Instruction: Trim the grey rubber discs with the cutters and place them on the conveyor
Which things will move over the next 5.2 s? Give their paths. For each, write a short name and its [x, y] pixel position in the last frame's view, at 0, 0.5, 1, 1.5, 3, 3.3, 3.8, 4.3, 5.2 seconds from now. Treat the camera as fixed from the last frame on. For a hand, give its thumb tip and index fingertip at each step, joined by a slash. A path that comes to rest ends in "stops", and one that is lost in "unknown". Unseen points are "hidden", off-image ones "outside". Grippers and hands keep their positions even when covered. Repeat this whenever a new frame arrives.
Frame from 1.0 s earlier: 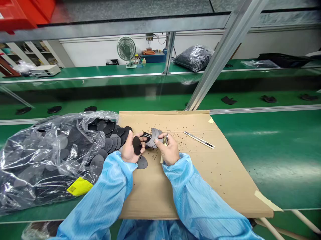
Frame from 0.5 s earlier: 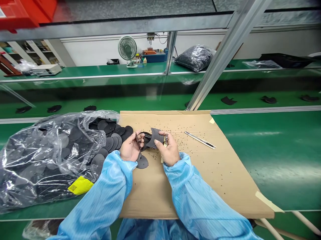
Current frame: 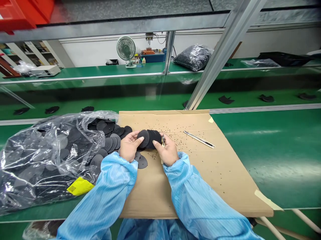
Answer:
curved dark grey rubber piece: [152, 139] [150, 140] [149, 141] [149, 140] [148, 141] [148, 141] [147, 141] [147, 143] [132, 110]
left hand: [145, 137]/[139, 132] [147, 139]/[143, 133] [147, 142]/[145, 137] [148, 142]/[145, 137] [147, 141]/[142, 133] [146, 141]/[141, 132] [146, 147]/[142, 138] [147, 147]/[142, 139] [134, 108]/[132, 104]
right hand: [154, 141]/[154, 135] [153, 142]/[153, 136] [152, 142]/[153, 139] [150, 142]/[154, 139] [157, 144]/[156, 142] [159, 144]/[157, 142] [159, 144]/[157, 141] [158, 145]/[156, 143] [158, 138]/[157, 140]

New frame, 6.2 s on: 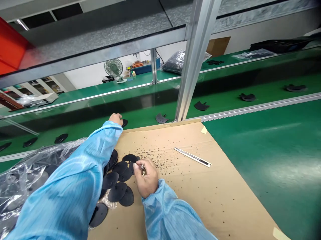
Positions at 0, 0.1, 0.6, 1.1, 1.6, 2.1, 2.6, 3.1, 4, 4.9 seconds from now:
cream-handled cutters: [143, 170] [146, 169] [154, 165] [148, 162] [129, 176] [128, 177] [135, 173] [128, 179] [124, 182] [134, 155]
curved dark grey rubber piece: [123, 123] [122, 123] [113, 125] stops
curved dark grey rubber piece: [161, 119] [161, 119] [162, 114] [107, 163] [98, 186] [97, 186] [98, 182] [99, 184] [99, 193] [88, 184]
left hand: [123, 122]/[122, 119] [136, 119]/[134, 116] [161, 119]/[158, 112] [120, 152]/[120, 146] [112, 170]/[113, 170] [112, 171]/[113, 171] [109, 170]/[111, 167] [110, 166]/[112, 163] [114, 170]/[117, 168] [102, 166]/[105, 161]
right hand: [136, 165]/[136, 166] [139, 163]/[138, 166] [145, 160]/[152, 157] [140, 162]/[148, 148] [125, 178]/[125, 167] [125, 177]/[124, 169] [129, 173]/[128, 165] [125, 181]/[123, 172] [127, 183]/[122, 178] [132, 161]/[133, 154]

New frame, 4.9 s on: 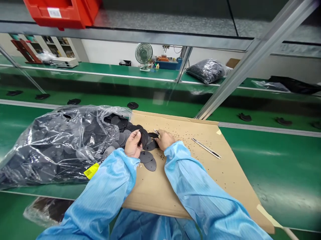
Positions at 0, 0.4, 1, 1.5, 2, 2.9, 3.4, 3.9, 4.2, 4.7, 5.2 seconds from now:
cream-handled cutters: [158, 135] [161, 135] [161, 142] [157, 146] [173, 139] [167, 143] [168, 143] [168, 141] [166, 145] [164, 148] [167, 152]
curved dark grey rubber piece: [143, 138] [146, 138] [143, 135] [148, 134] [145, 134] [152, 139] [154, 143] [154, 140] [154, 143] [154, 145] [152, 147]
grey rubber disc: hidden hidden [157, 145] [154, 146] [163, 139] hidden hidden hidden hidden hidden hidden
left hand: [141, 132]/[139, 131] [145, 135]/[143, 130] [144, 135]/[143, 132] [149, 134]/[145, 134] [148, 136]/[146, 131] [156, 142]/[151, 136] [157, 145]/[154, 139] [157, 143]/[155, 136] [155, 141]/[155, 139] [156, 142]/[157, 142] [152, 145]/[149, 145]
right hand: [156, 138]/[156, 133] [159, 138]/[159, 133] [157, 145]/[160, 138] [157, 149]/[154, 143] [166, 140]/[166, 136] [160, 144]/[161, 142] [158, 144]/[161, 140] [159, 142]/[159, 140] [160, 145]/[159, 143] [160, 147]/[157, 145] [160, 143]/[158, 143]

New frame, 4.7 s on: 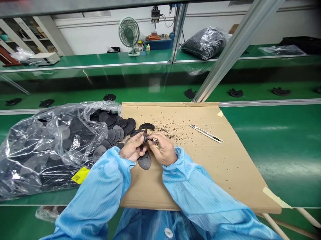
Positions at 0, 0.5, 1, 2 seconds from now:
cream-handled cutters: [155, 142] [161, 145] [161, 144] [166, 137]
curved dark grey rubber piece: [144, 140] [144, 141] [146, 142] [128, 99]
left hand: [146, 136]/[149, 135] [143, 140]/[139, 140] [144, 141]/[143, 142] [129, 101]/[129, 96]
right hand: [150, 141]/[147, 140] [151, 136]/[150, 136] [153, 139]/[152, 136] [165, 125]/[159, 125]

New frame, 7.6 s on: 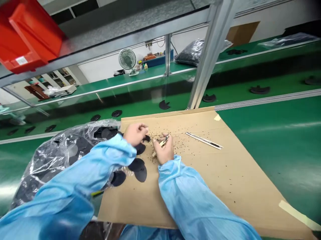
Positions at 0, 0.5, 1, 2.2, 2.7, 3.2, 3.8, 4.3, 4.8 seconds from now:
cream-handled cutters: hidden [168, 141] [164, 140] [156, 132] [159, 136] [162, 140] [150, 148] [150, 149] [153, 145]
curved dark grey rubber piece: [165, 105] [163, 105] hidden [124, 146] [125, 147] [127, 148] [130, 145] [130, 146] [129, 143]
left hand: [148, 129]/[148, 129] [167, 106]/[157, 100] unknown

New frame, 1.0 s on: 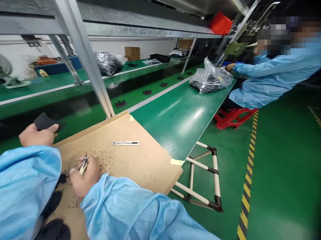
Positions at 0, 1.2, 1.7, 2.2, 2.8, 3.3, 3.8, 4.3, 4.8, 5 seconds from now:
cream-handled cutters: [83, 166] [68, 163] [71, 166] [74, 171] [61, 191] [65, 191] [67, 184] [53, 209] [53, 216] [53, 215]
right hand: [72, 172]/[79, 160] [61, 176]/[67, 171] unknown

